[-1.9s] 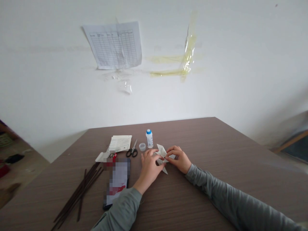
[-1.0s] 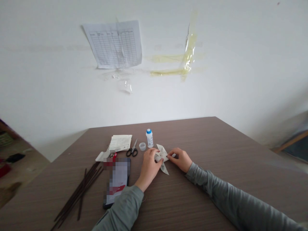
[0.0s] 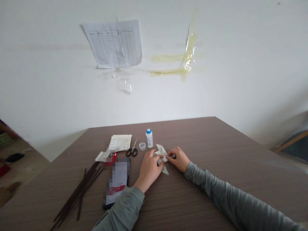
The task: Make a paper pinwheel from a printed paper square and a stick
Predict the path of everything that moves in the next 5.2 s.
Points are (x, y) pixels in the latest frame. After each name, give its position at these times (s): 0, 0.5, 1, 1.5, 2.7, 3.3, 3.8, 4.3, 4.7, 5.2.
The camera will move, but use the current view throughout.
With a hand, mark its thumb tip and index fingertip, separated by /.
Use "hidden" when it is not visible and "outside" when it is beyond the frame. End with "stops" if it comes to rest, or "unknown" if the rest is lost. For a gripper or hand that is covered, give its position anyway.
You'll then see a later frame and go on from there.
left hand: (161, 161)/(163, 159) (160, 161)/(162, 156) (161, 161)/(162, 158) (161, 161)/(162, 156) (159, 156)/(162, 154) (156, 156)/(159, 150) (157, 154)/(159, 148) stops

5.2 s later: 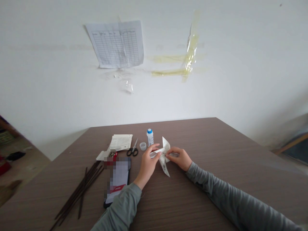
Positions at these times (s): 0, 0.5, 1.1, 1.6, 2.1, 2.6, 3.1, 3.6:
left hand: (159, 152)/(159, 146) (161, 155)/(160, 145) (162, 156)/(161, 145) stops
right hand: (164, 156)/(166, 157) (165, 157)/(166, 157) (165, 156)/(165, 157) (166, 156)/(165, 157) (165, 157)/(166, 155) (165, 158)/(164, 150) (165, 158)/(165, 156) (165, 157)/(165, 156)

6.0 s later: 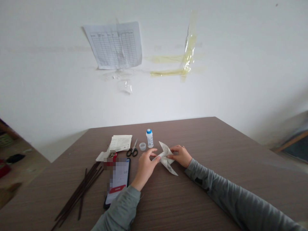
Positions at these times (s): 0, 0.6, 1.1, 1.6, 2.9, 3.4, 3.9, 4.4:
thin dark brown stick: (83, 193) (83, 193) (83, 193) (83, 193) hidden (85, 176) (84, 176) (115, 166)
left hand: (157, 158)/(158, 151) (156, 159)/(158, 154) (157, 166)/(158, 158) (156, 169)/(158, 160) (86, 174)/(88, 184) (83, 173)/(86, 177) (82, 168)/(88, 177) (122, 158)/(125, 162)

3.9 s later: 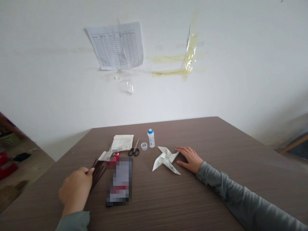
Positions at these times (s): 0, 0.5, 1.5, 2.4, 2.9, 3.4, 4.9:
white paper pinwheel: (167, 158) (167, 158) (167, 158) (167, 161) (170, 158) hidden (173, 160)
thin dark brown stick: (87, 175) (117, 165) (143, 172) (143, 169) (144, 169) (149, 169) (161, 159)
left hand: (86, 167)/(91, 176) (124, 158)/(127, 161) (143, 163)/(146, 162) (145, 166)/(148, 167) (143, 164)/(147, 166) (150, 167)/(153, 170) (157, 160)/(161, 161)
right hand: (175, 162)/(172, 151) (176, 162)/(172, 151) (173, 156)/(171, 149) (167, 161)/(164, 155) (170, 158)/(169, 156) unknown

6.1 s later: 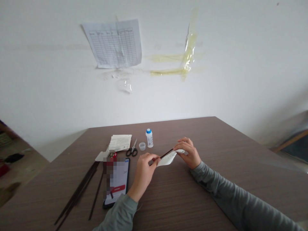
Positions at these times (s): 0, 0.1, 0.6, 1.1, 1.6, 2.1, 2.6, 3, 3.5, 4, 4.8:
white paper pinwheel: (171, 157) (171, 156) (171, 156) (171, 155) (171, 155) (171, 154) (170, 161) stops
thin dark brown stick: (160, 158) (160, 158) (161, 157) (161, 157) (161, 157) (160, 162) (157, 164) stops
right hand: (173, 149)/(172, 151) (173, 149)/(172, 151) (174, 149)/(172, 150) (173, 149)/(171, 148) (173, 150)/(171, 150) (171, 153)/(174, 152) (173, 160)/(173, 160) (172, 162)/(172, 162) stops

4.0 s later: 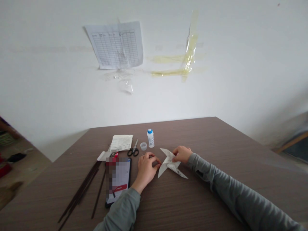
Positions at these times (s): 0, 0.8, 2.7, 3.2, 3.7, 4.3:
left hand: (156, 165)/(160, 165) (157, 165)/(160, 165) (156, 164)/(159, 163) (157, 165)/(157, 157) stops

